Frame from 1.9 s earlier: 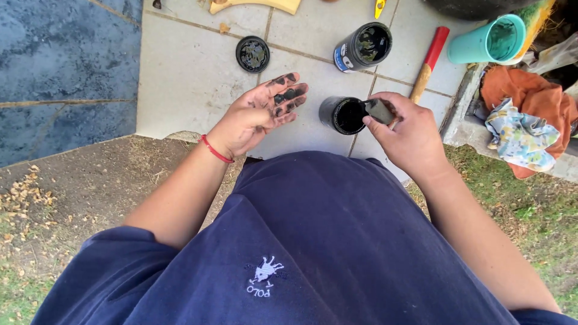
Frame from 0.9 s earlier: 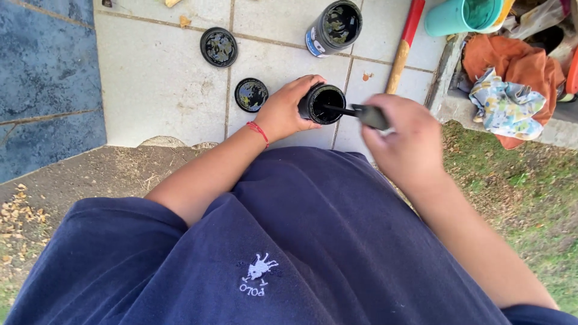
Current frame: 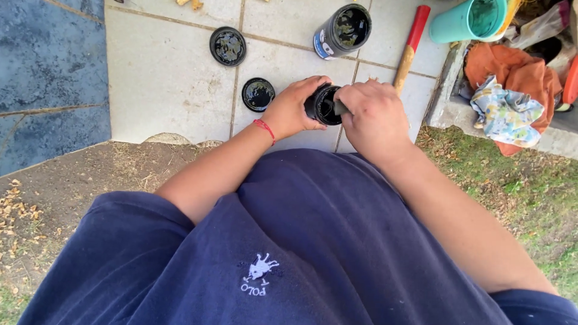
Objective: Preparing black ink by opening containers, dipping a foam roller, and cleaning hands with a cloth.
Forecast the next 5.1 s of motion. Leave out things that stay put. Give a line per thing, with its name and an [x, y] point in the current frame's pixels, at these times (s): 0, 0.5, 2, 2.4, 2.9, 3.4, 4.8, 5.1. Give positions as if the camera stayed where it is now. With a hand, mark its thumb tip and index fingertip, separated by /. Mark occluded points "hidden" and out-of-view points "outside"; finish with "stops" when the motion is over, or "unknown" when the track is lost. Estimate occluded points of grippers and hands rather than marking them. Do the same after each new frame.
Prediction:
black ink jar: [323, 104] [322, 103] [329, 104] [326, 108] [400, 88] [462, 170] [445, 186] [432, 175]
foam roller with black handle: [340, 107] [335, 110] [357, 95] [363, 107] [484, 190] [511, 248] [468, 255] [518, 261]
left hand: [329, 132]/[333, 80] [329, 131]/[334, 79] [329, 133]/[332, 78] [329, 131]/[330, 82] [389, 103]/[387, 26] [431, 154]/[449, 79] [420, 167]/[432, 117] [406, 149]/[418, 112]
right hand: [349, 105]/[342, 104] [344, 112]/[336, 108] [356, 104]/[352, 89] [369, 108]/[366, 99] [495, 201]/[503, 219] outside/[539, 257] [552, 261]/[489, 263] [558, 283]/[522, 272]

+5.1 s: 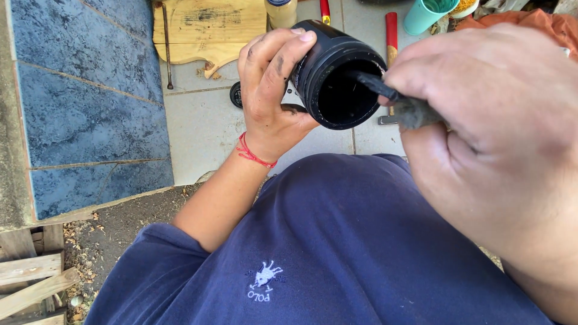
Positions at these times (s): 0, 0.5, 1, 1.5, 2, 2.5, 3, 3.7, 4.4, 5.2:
black ink jar: [336, 76] [338, 76] [343, 75] [338, 75] [338, 78] [333, 83] [333, 93] [328, 85] [323, 70] [339, 84]
foam roller with black handle: [387, 91] [350, 100] [386, 89] [436, 75] [428, 76] [404, 81] [348, 113] [338, 90] [365, 91] [372, 100]
left hand: [337, 81]/[309, 40] [344, 91]/[314, 39] [357, 101]/[324, 40] [347, 100]/[318, 44] [350, 100]/[319, 47] [339, 104]/[314, 51] [331, 105]/[317, 65] [338, 99]/[313, 54] [326, 75]/[303, 44] [336, 89]/[322, 56]
right hand: [431, 99]/[388, 95] [406, 83]/[372, 106] [401, 102]/[382, 93] [449, 68]/[486, 45] [434, 72]/[466, 49] [422, 78]/[408, 88] [361, 90]/[362, 113] [369, 69]/[347, 87] [386, 86]/[364, 89] [399, 94]/[376, 99]

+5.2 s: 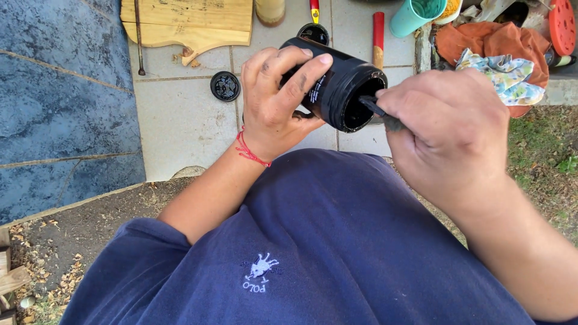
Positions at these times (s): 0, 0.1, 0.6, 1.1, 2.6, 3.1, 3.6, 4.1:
black ink jar: [339, 87] [342, 86] [340, 91] [340, 93] [345, 96] stops
foam roller with black handle: [376, 108] [368, 122] [353, 95] [359, 129] [364, 128] [350, 97] [360, 132] [363, 104]
left hand: [334, 92]/[325, 58] [339, 94]/[325, 55] [346, 114]/[326, 58] [350, 121]/[327, 65] [352, 122]/[329, 67] [352, 123]/[333, 68] [355, 126]/[332, 68] [357, 129]/[334, 70]
right hand: [403, 104]/[380, 108] [391, 116]/[371, 120] [395, 91]/[362, 93] [373, 101]/[338, 112] [390, 118]/[358, 123] [383, 77]/[358, 94] [378, 107]/[347, 121] [396, 83]/[367, 107]

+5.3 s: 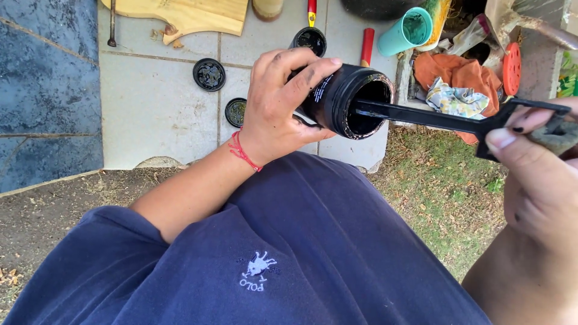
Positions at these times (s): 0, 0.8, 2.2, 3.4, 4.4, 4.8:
black ink jar: [348, 99] [341, 109] [301, 116] stops
foam roller with black handle: [465, 125] [403, 137] [339, 126] [340, 123] [351, 125] [354, 126]
left hand: [346, 117]/[335, 62] [342, 132]/[335, 76] [297, 156]/[290, 113] [315, 158]/[318, 113] [309, 156]/[306, 112] [309, 157]/[305, 112]
right hand: [496, 135]/[531, 123] [427, 130]/[411, 144] [355, 132]/[353, 134] [353, 129]/[362, 131] [367, 130]/[381, 135] [367, 133]/[383, 136]

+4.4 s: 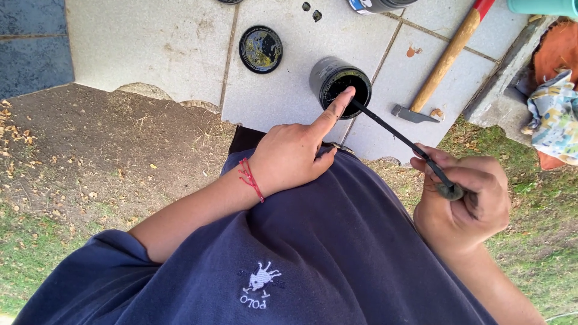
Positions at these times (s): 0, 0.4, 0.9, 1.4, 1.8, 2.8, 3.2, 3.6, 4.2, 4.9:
foam roller with black handle: [406, 142] [409, 146] [416, 145] [401, 143] [397, 129] [391, 126] [388, 121] [392, 122] [419, 133] [433, 127]
left hand: [331, 150]/[348, 90] [331, 152]/[347, 90] [333, 158]/[343, 86] [329, 161]/[348, 96] [327, 163]/[345, 88] [321, 156]/[350, 92] [318, 154]/[344, 89] [327, 161]/[363, 97] [325, 158]/[352, 89] [325, 154]/[348, 84]
right hand: [427, 160]/[444, 177] [424, 164]/[446, 182] [437, 166]/[451, 175] [419, 155]/[437, 159] [413, 142]/[431, 143] [411, 140]/[411, 130] [383, 134]/[393, 119] [393, 131]/[397, 128] [434, 147]/[441, 139] [454, 143]/[460, 139]

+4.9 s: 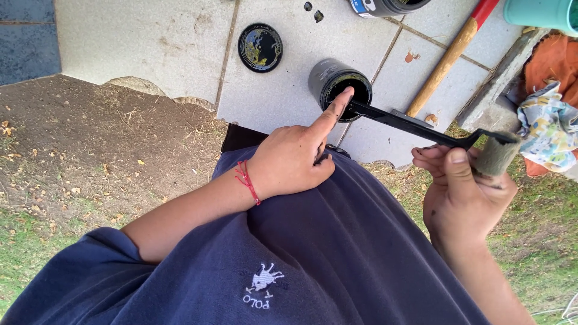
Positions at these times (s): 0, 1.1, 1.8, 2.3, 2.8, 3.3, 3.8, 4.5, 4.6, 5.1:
black ink jar: [340, 88] [340, 88] [340, 88] [340, 88] [340, 88] [340, 88] [339, 99] hidden hidden hidden
foam roller with black handle: [432, 135] [430, 141] [432, 126] [403, 125] [401, 118] [443, 154] [481, 165] outside outside outside
left hand: [324, 158]/[350, 89] [324, 161]/[349, 93] [314, 149]/[366, 115] [333, 150]/[378, 107] [310, 151]/[350, 112] [324, 139]/[292, 53] [339, 123]/[334, 54] unknown
right hand: [452, 152]/[458, 148] [446, 157]/[451, 162] [455, 133]/[441, 142] [425, 139]/[410, 141] [425, 133]/[409, 137] [456, 170]/[462, 175] [501, 192]/[502, 195] outside outside outside

